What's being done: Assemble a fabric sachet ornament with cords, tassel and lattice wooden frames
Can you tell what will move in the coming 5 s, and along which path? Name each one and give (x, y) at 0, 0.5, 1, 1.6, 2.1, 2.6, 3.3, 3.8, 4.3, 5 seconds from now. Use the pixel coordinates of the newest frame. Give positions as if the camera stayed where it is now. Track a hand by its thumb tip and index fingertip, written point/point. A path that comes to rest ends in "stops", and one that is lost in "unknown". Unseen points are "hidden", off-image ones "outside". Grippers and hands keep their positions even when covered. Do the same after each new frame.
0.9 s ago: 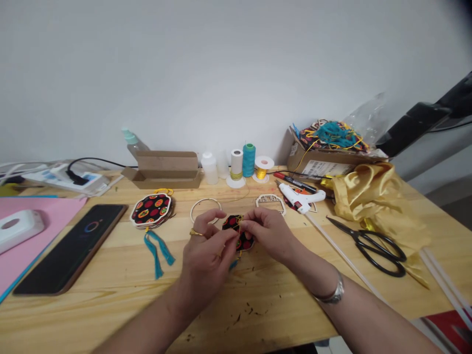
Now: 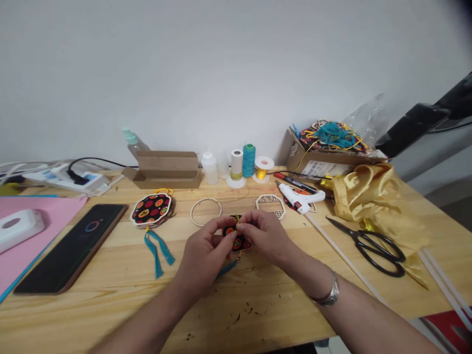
left hand: (238, 233)/(237, 223) (239, 234)/(242, 232) (238, 233)/(240, 232) (237, 230)/(239, 231) (232, 226)/(233, 227) (232, 226)/(232, 226) (233, 229)/(231, 227) (234, 226)/(234, 229) (239, 231)/(241, 238) (238, 230)/(242, 237)
right hand: (237, 227)/(240, 230) (238, 228)/(238, 232) (237, 229)/(241, 230) (234, 229)/(238, 230) (238, 228)/(239, 232) (234, 235)/(230, 239) (236, 246)/(232, 243) (244, 220)/(243, 233) (232, 225)/(238, 230) (229, 231)/(237, 230)

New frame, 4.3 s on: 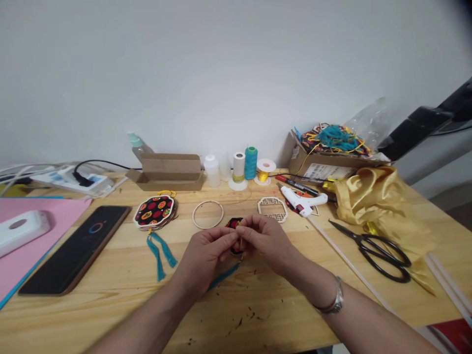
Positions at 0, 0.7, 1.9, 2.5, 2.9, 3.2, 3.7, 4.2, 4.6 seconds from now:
left hand: (241, 233)/(243, 241) (240, 233)/(244, 240) (240, 236)/(242, 240) (240, 236)/(241, 240) (240, 236)/(242, 242) (239, 233)/(241, 241) (236, 231)/(236, 232) (236, 245)/(241, 235) (238, 254)/(248, 241)
right hand: (234, 228)/(241, 233) (232, 234)/(239, 233) (238, 232)/(239, 236) (241, 232)/(243, 243) (240, 232)/(243, 240) (238, 229)/(243, 238) stops

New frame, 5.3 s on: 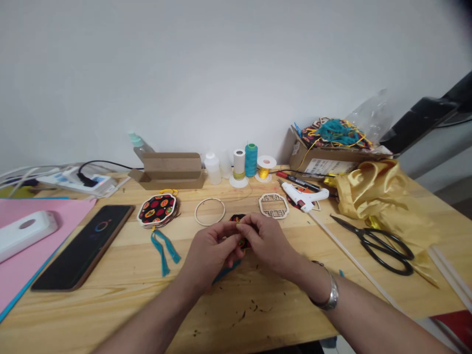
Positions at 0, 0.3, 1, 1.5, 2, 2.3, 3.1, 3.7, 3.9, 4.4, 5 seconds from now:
left hand: (244, 234)/(246, 228) (243, 239)/(246, 232) (240, 230)/(242, 233) (239, 229)/(242, 233) (240, 227)/(241, 233) (236, 225)/(237, 231) (237, 225)/(239, 230) (240, 228)/(244, 230) (240, 227)/(243, 231) (236, 227)/(239, 230) (236, 230)/(231, 237)
right hand: (241, 225)/(240, 233) (241, 225)/(238, 233) (239, 224)/(239, 230) (238, 223)/(240, 229) (237, 225)/(240, 230) (240, 217)/(240, 237) (242, 215)/(246, 228) (240, 220)/(244, 229) (239, 222)/(241, 230) (240, 232)/(238, 236) (240, 246)/(238, 242)

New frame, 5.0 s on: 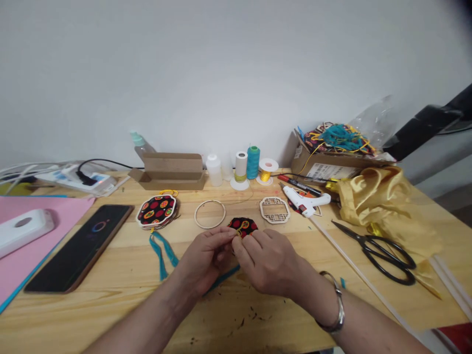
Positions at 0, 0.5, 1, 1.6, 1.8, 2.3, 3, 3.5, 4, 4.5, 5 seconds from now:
left hand: (237, 234)/(231, 241) (237, 231)/(239, 240) (245, 236)/(249, 242) (241, 235)/(247, 240) (242, 236)/(249, 239) (245, 237)/(249, 235) (240, 233)/(244, 237) (242, 237)/(247, 237) (244, 241)/(250, 241) (243, 241)/(249, 243) (241, 240)/(246, 243)
right hand: (241, 252)/(238, 247) (240, 226)/(241, 239) (246, 226)/(247, 234) (241, 227)/(240, 235) (239, 233)/(241, 234) (240, 229)/(243, 234) (242, 223)/(247, 231) (242, 222)/(240, 235) (240, 233)/(242, 237) (241, 232)/(245, 237) (242, 222)/(246, 240)

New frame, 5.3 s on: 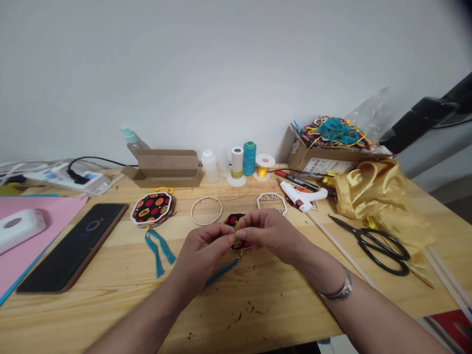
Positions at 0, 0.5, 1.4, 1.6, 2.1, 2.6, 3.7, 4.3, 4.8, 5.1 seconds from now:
left hand: (238, 236)/(241, 239) (238, 236)/(241, 238) (237, 245)/(248, 237) (238, 247)/(247, 241) (239, 233)/(239, 223) (240, 235)/(244, 231) (240, 237)/(240, 239) (233, 226)/(232, 229) (229, 223)/(228, 223) unknown
right hand: (235, 235)/(237, 235) (239, 231)/(240, 236) (241, 223)/(246, 225) (241, 224)/(244, 227) (240, 228)/(241, 231) (240, 229)/(239, 234) (237, 238)/(243, 237) (240, 228)/(240, 234) (240, 232)/(234, 233) (234, 248)/(229, 243)

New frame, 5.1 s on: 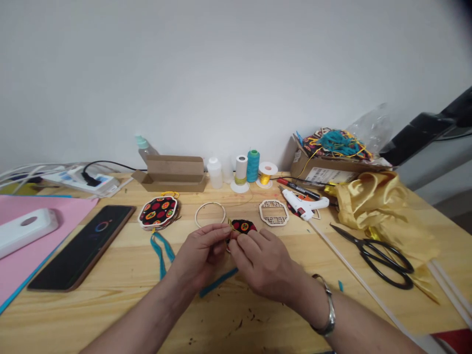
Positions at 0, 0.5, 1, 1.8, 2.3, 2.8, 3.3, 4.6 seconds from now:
right hand: (238, 253)/(233, 248) (240, 225)/(240, 234) (239, 227)/(243, 235) (239, 234)/(242, 235) (242, 232)/(245, 236) (239, 230)/(244, 238) (243, 232)/(244, 239) (243, 229)/(246, 232)

